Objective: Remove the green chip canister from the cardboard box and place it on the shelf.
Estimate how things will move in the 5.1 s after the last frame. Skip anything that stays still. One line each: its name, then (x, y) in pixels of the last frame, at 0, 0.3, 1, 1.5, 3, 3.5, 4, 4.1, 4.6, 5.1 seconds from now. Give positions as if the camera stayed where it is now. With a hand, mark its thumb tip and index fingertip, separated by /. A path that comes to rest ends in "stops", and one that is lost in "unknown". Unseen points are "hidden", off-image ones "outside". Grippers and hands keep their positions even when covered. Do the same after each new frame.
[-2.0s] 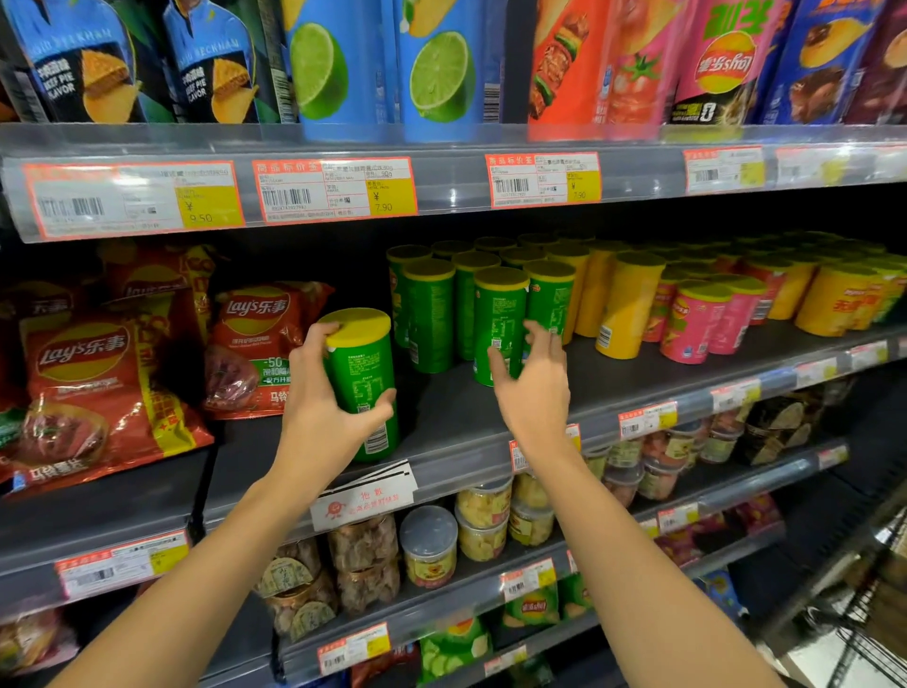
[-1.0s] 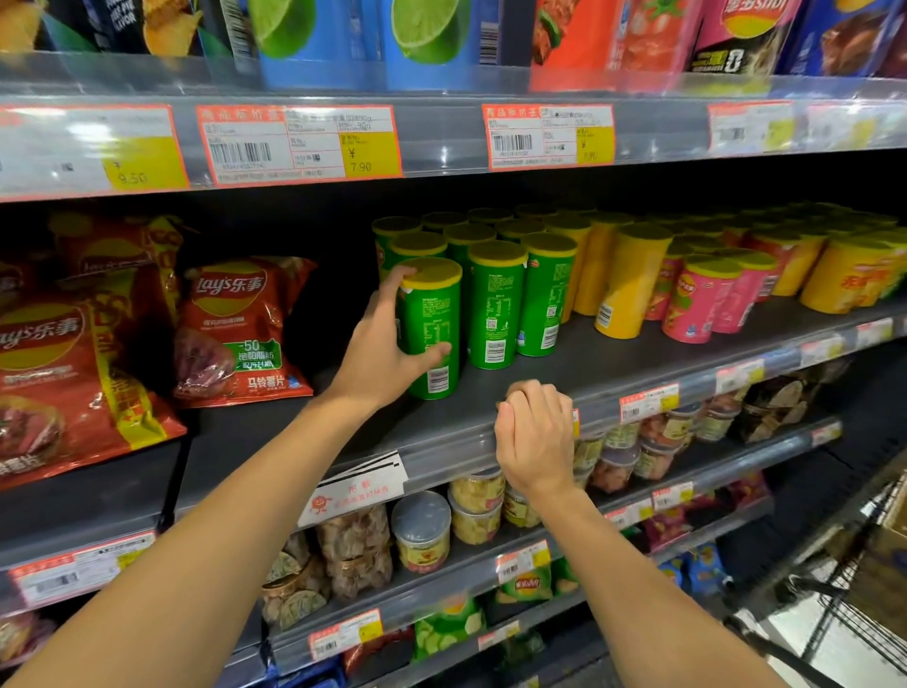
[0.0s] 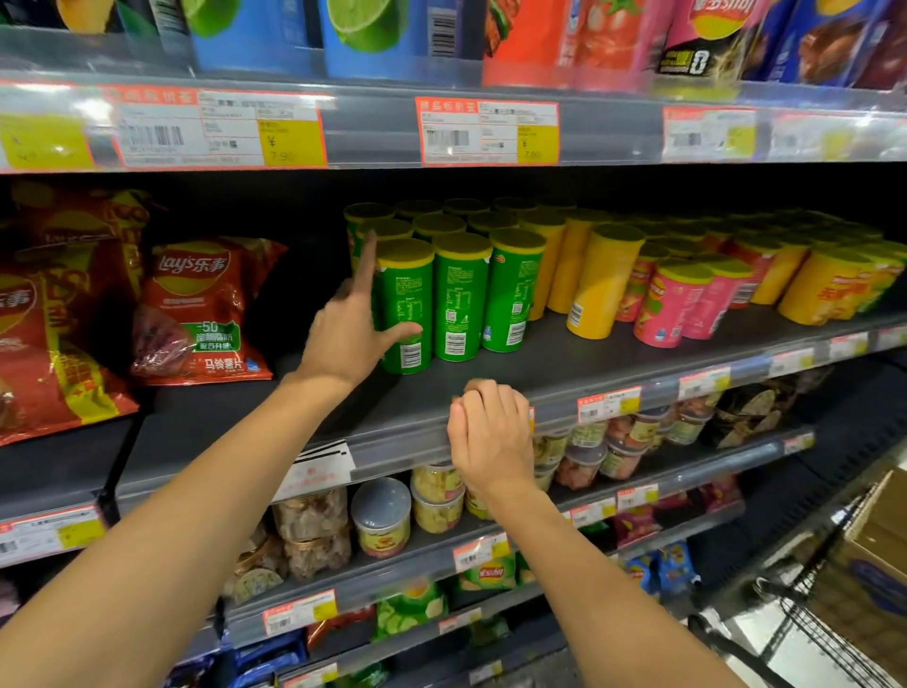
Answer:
tall green chip canister: hidden hidden hidden outside (901, 566) outside outside outside outside outside
left hand: (422, 330)/(368, 231) (452, 374)/(437, 306) (867, 545)/(859, 499) outside (884, 590)/(871, 562) (898, 610)/(874, 566) outside/(897, 572) outside/(906, 567) outside outside
right hand: (461, 398)/(468, 406) (474, 422)/(473, 382) (896, 578)/(904, 543) outside (881, 596)/outside outside outside outside outside outside

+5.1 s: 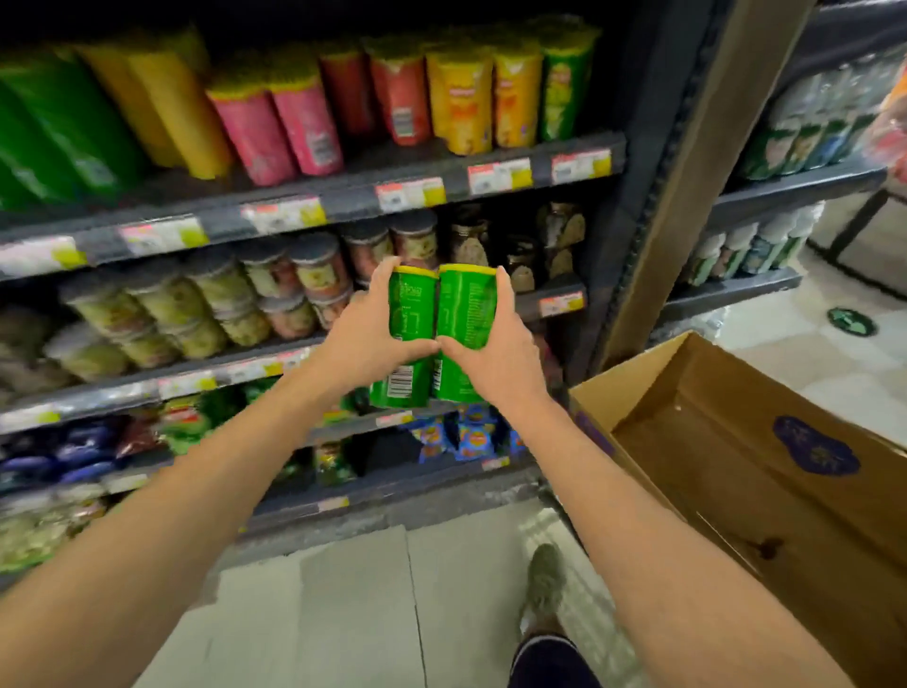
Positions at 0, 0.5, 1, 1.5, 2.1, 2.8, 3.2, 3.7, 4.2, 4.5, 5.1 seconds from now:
tall green chip canister: (405, 336) (11, 322) outside outside outside outside outside outside outside outside outside
tall green chip canister: (463, 332) (115, 292) outside outside outside outside outside (6, 149) stops
left hand: (441, 342)/(399, 254) (80, 316)/outside outside outside outside outside outside outside outside outside outside
right hand: (439, 335)/(505, 261) (77, 306)/(128, 182) outside outside outside outside outside (12, 172)/(16, 87) outside/(54, 121) (54, 227)/(134, 211) (66, 234)/(135, 227)

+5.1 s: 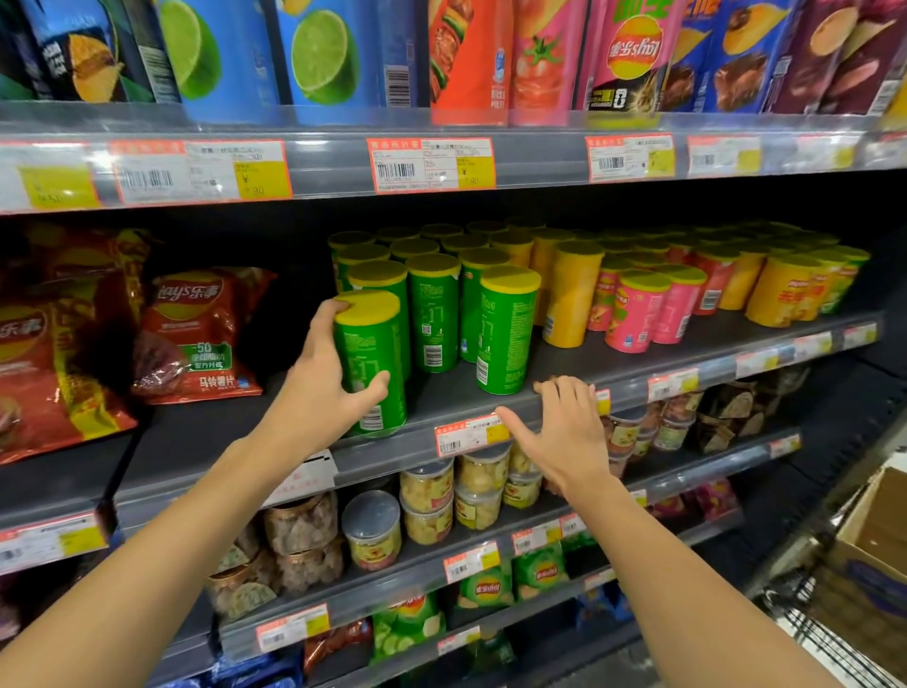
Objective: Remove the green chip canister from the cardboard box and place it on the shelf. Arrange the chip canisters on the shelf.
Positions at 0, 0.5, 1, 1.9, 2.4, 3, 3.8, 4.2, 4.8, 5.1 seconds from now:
tall green chip canister: (371, 362) (448, 344) (453, 340) (464, 340) hidden hidden hidden hidden hidden hidden
left hand: (386, 371)/(349, 302) (465, 351)/(435, 288) (468, 347)/(430, 282) (711, 427)/(710, 379) (851, 404)/(846, 363) (866, 311)/(850, 289) (880, 256)/(846, 247) (869, 267)/(846, 241) (865, 277)/(840, 252) (862, 279)/(839, 258)
right hand: (504, 407)/(541, 396) (503, 406)/(541, 399) (504, 408)/(541, 401) (729, 417)/(730, 368) (862, 403)/(867, 363) (884, 304)/(883, 273) (884, 256)/(857, 227) (849, 244)/(824, 230) (831, 245)/(814, 237) (839, 248)/(822, 235)

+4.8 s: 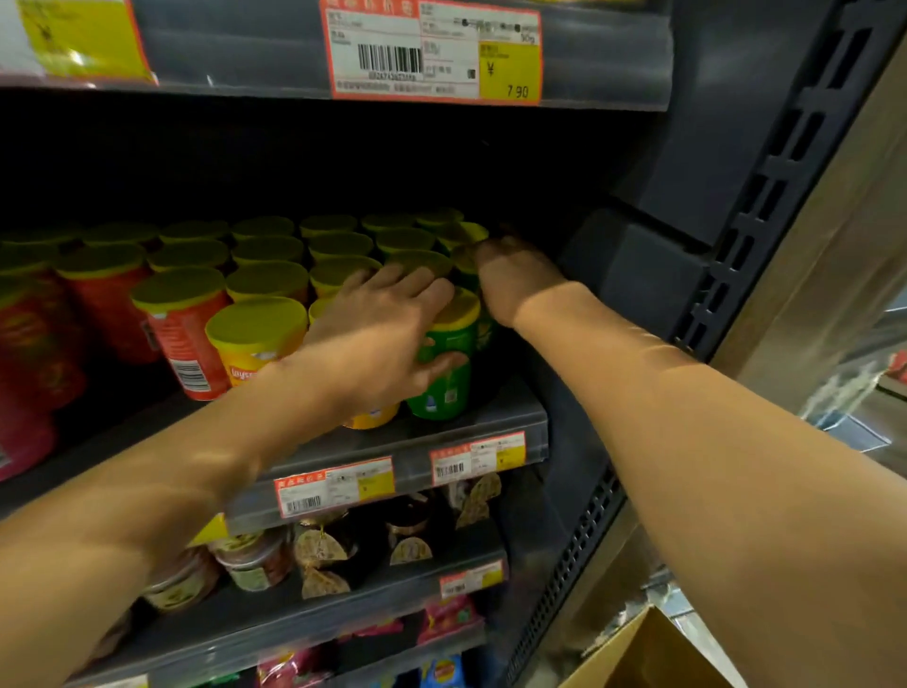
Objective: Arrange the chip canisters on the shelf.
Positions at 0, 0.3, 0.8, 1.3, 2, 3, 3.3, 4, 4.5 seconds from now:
short green chip canister: (478, 295) (483, 310) (504, 339) (517, 360) (515, 357) (517, 349) stops
short green chip canister: (421, 270) (421, 270) (421, 270) (421, 270) hidden (422, 275) (421, 280) (422, 288) (425, 287)
left hand: (463, 353)/(442, 296) (450, 359)/(433, 308) (466, 347)/(438, 301) (473, 351)/(450, 291) (473, 358)/(448, 302) (446, 272)/(442, 268) (443, 269)/(440, 270) (444, 262)/(440, 256) (446, 265)/(445, 258)
right hand: (485, 273)/(481, 254) (501, 281)/(493, 252) (469, 317)/(493, 268) (500, 341)/(506, 302) (519, 336)/(506, 309) (438, 236)/(442, 225) (431, 252)/(441, 228) (476, 276)/(476, 258) (477, 284)/(481, 260)

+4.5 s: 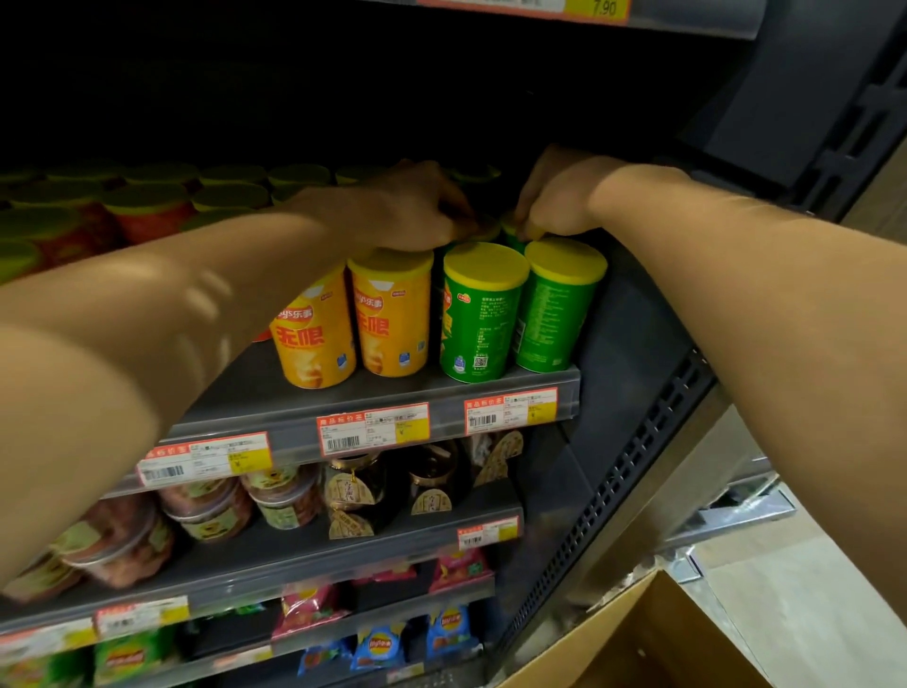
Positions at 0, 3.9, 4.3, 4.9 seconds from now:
left hand: (491, 215)/(487, 210) (449, 201)/(458, 193) (431, 177)/(439, 175) (399, 171)/(410, 170)

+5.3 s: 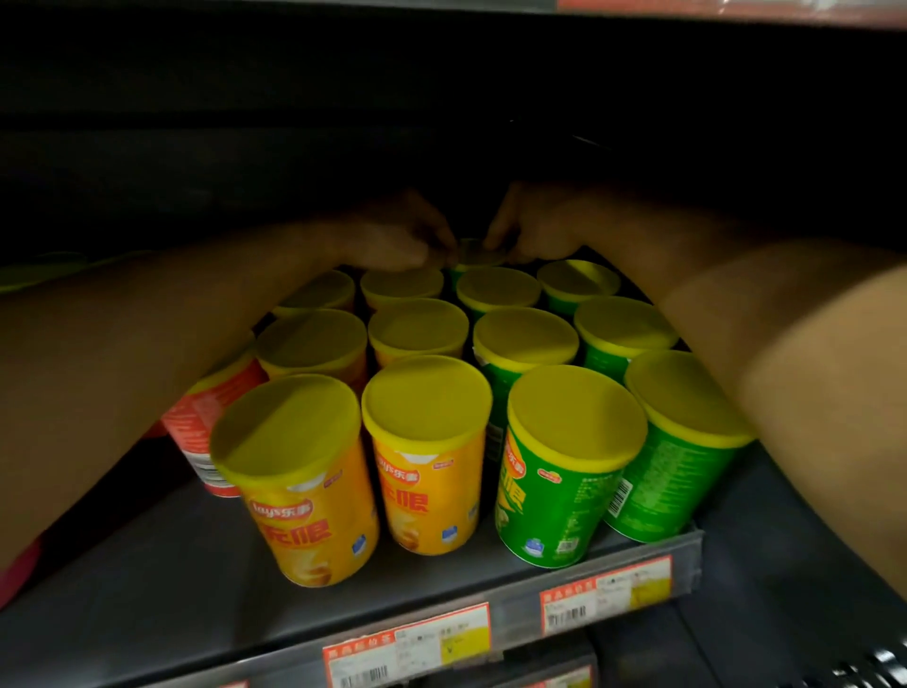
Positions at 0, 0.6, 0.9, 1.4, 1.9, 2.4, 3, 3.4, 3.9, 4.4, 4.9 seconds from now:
short yellow chip canister: (300, 479) (300, 479) (300, 479) (311, 533) (312, 530) (321, 525) stops
short yellow chip canister: (428, 454) (428, 454) (428, 454) (434, 501) (437, 508) (449, 500) stops
short yellow chip canister: (312, 353) (312, 353) (312, 353) (312, 353) (312, 353) (312, 353) (311, 367) (315, 366) (322, 368) stops
short yellow chip canister: (418, 338) (418, 338) (418, 338) (418, 338) (418, 338) (418, 338) (418, 351) (418, 352) (419, 354) (428, 357) (440, 361)
left hand: (449, 246)/(455, 241) (414, 273)/(413, 267) (375, 398)/(357, 373) (342, 543)/(337, 435) (340, 531)/(340, 424) (364, 547)/(352, 392) (352, 348)/(332, 340) (340, 351)/(338, 338) (313, 357)/(338, 342) (316, 366)/(342, 343) (313, 283)/(313, 287)
right hand: (509, 244)/(477, 241) (457, 256)/(452, 262) (364, 358)/(411, 348) (356, 471)/(402, 383) (353, 480)/(410, 406) (366, 475)/(415, 381) (383, 338)/(400, 299) (384, 339)/(407, 323) (393, 369)/(410, 353) (382, 329)/(413, 338) (387, 278)/(401, 268)

